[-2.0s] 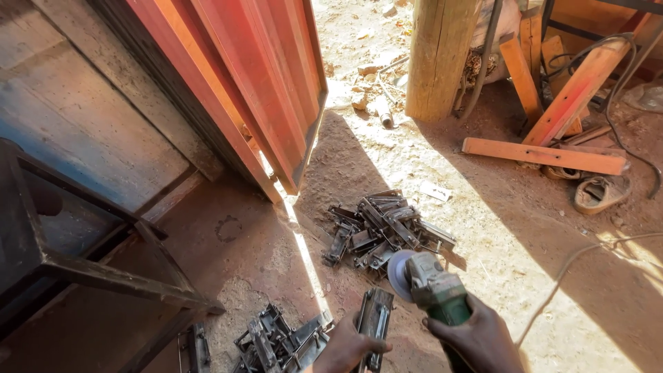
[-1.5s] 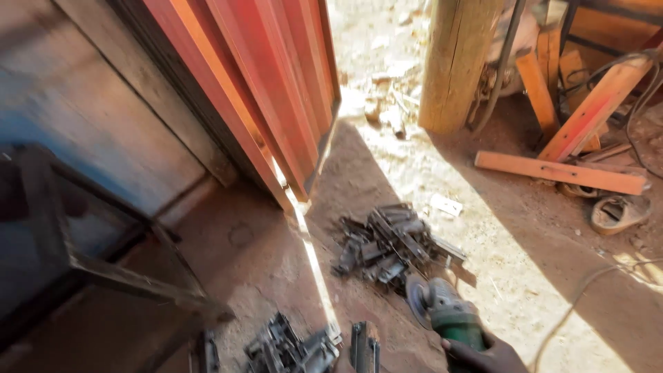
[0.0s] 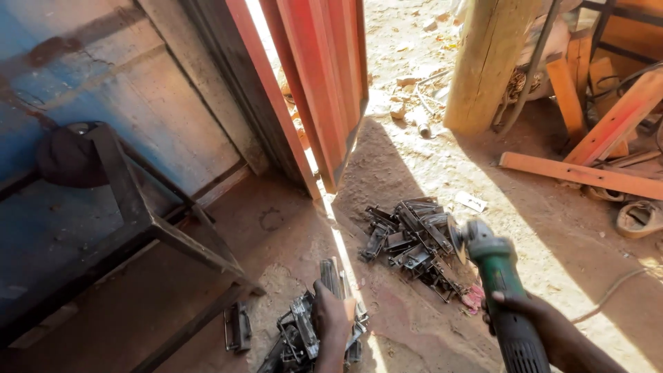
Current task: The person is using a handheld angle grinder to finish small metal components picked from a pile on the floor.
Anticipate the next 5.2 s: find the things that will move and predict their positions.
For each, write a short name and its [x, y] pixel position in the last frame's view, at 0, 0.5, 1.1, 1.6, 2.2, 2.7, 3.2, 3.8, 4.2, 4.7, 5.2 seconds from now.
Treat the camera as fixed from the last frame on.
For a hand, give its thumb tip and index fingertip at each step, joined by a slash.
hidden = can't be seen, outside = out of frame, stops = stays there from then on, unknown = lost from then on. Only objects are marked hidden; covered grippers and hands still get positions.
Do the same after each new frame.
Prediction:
green angle grinder: [501, 285] [541, 262] [559, 265] [574, 252] [536, 267] [484, 274] [454, 289] [456, 292] stops
steel sliding bolt latch: [443, 282] [443, 282] [443, 282] [464, 288] [434, 281] [395, 264] [377, 270] [381, 274] stops
left hand: [351, 291]/[327, 288] [357, 329]/[360, 315] [426, 290]/[451, 281] [469, 282]/[456, 281] [457, 311]/[426, 281] [401, 285]/[388, 263] [368, 291]/[365, 259] [372, 288]/[378, 271] [369, 295]/[367, 264] [363, 294]/[363, 266] [366, 293]/[373, 281]
right hand: [496, 298]/[490, 303] [536, 273]/[524, 277] [554, 286]/[548, 289] [562, 260]/[543, 269] [525, 280]/[515, 281] [474, 303]/[474, 303] [450, 328]/[452, 308] [453, 333]/[453, 312] [458, 337]/[456, 312] stops

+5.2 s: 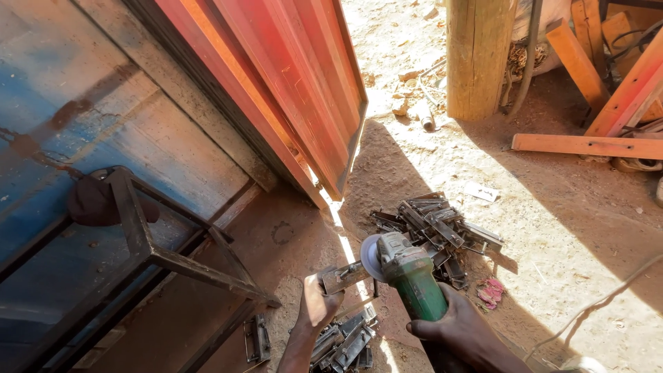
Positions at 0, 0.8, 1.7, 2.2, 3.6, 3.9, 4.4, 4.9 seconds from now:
green angle grinder: [414, 283] [415, 285] [416, 280] [425, 274] [429, 276] stops
steel sliding bolt latch: [349, 276] [349, 276] [347, 274] [354, 273] [356, 271] [352, 262] [351, 262] [353, 269]
right hand: [407, 328]/[415, 298] [412, 328]/[417, 292] [411, 320]/[419, 293] [416, 313]/[429, 287] [420, 312]/[431, 289] [424, 308]/[438, 290] [424, 310]/[438, 285] [421, 311]/[434, 283]

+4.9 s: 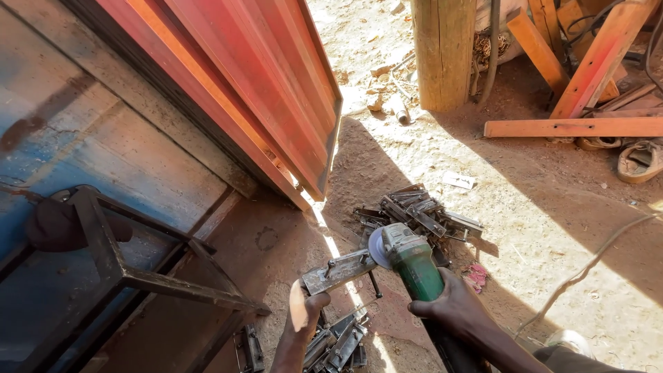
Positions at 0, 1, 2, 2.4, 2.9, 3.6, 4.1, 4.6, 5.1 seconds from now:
green angle grinder: [416, 270] [413, 272] [411, 280] [423, 270] [414, 278] [406, 285] [408, 287] stops
steel sliding bolt latch: [339, 271] [342, 269] [343, 271] [334, 268] [346, 274] [356, 283] stops
left hand: [325, 296]/[325, 293] [334, 301]/[309, 278] [337, 295]/[329, 288] [298, 263]/[311, 267] [308, 264]/[320, 273] [335, 268]/[352, 306] [338, 270]/[351, 306] stops
right hand: [409, 308]/[420, 278] [406, 313]/[423, 275] [406, 318]/[419, 284] [414, 310]/[429, 282] [406, 320]/[420, 283] [401, 328]/[407, 291] stops

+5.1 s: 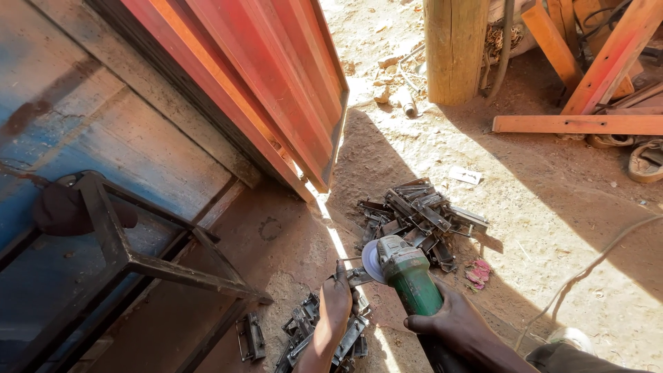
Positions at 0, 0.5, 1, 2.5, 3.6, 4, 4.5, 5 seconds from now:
green angle grinder: [412, 284] [415, 284] [408, 286] [401, 290] [429, 269] [426, 270] [429, 269] [421, 272]
steel sliding bolt latch: [362, 276] [361, 275] [360, 279] [352, 277] [362, 265] [362, 265] [361, 263] [357, 262]
left hand: [341, 262]/[354, 291] [341, 261]/[354, 294] [342, 264]/[356, 289] [337, 263]/[351, 292] [330, 258]/[347, 277] [330, 259]/[342, 281] [326, 257]/[340, 273] [326, 257]/[342, 274]
right hand: [405, 321]/[410, 281] [407, 320]/[414, 296] [403, 326]/[414, 283] [397, 333]/[403, 298] [418, 302]/[443, 271] [414, 306]/[432, 280] [416, 303]/[435, 278] [411, 309]/[429, 280]

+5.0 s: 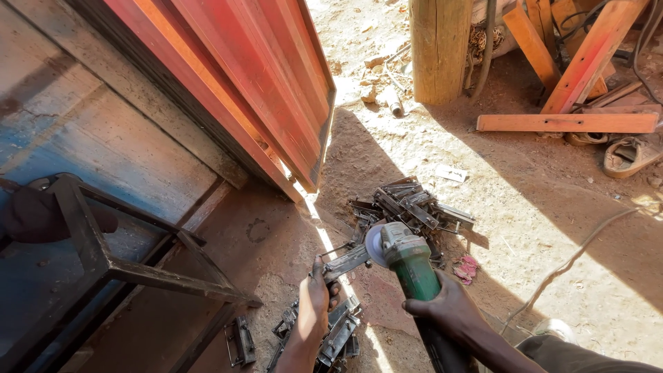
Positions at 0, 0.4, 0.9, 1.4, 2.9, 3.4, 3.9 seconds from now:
green angle grinder: [412, 270] [434, 263] [427, 265] [423, 267] [450, 247] [444, 250] [444, 247]
steel sliding bolt latch: [348, 262] [346, 254] [349, 257] [353, 259] [323, 262] [350, 289] [369, 323]
left hand: [317, 258]/[333, 275] [309, 255]/[326, 269] [312, 253]/[329, 266] [318, 255]/[333, 270] [276, 252]/[294, 246] [298, 251]/[304, 260] [375, 285]/[354, 282]
right hand: [404, 307]/[420, 278] [420, 295]/[439, 269] [415, 298]/[434, 270] [411, 304]/[438, 264] [435, 278]/[456, 248] [433, 282]/[449, 257] [433, 280]/[446, 258]

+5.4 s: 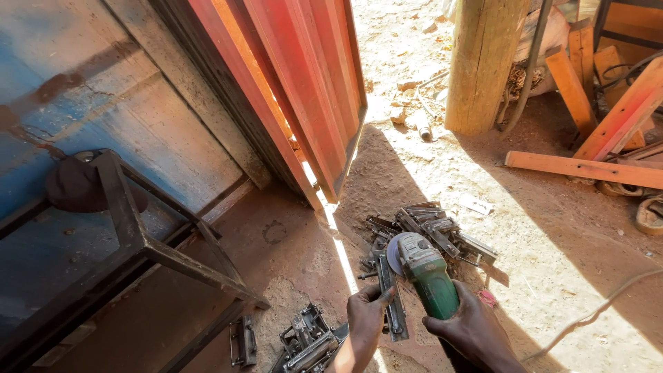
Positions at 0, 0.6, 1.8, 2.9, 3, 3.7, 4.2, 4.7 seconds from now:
green angle grinder: [431, 282] [428, 286] [429, 287] [434, 286] [435, 284] [436, 295] [434, 298] [429, 304]
left hand: [394, 290]/[390, 285] [392, 290]/[390, 285] [395, 293]/[395, 289] [398, 296]/[398, 290] [396, 295]/[397, 289] [397, 290]/[393, 286] [392, 286]/[380, 282] [383, 281]/[374, 279]
right hand: [421, 322]/[442, 284] [418, 325]/[448, 283] [419, 324]/[440, 285] [421, 322]/[444, 289] [424, 321]/[447, 287] [426, 334]/[442, 299] [425, 338]/[449, 297] [420, 346]/[437, 301]

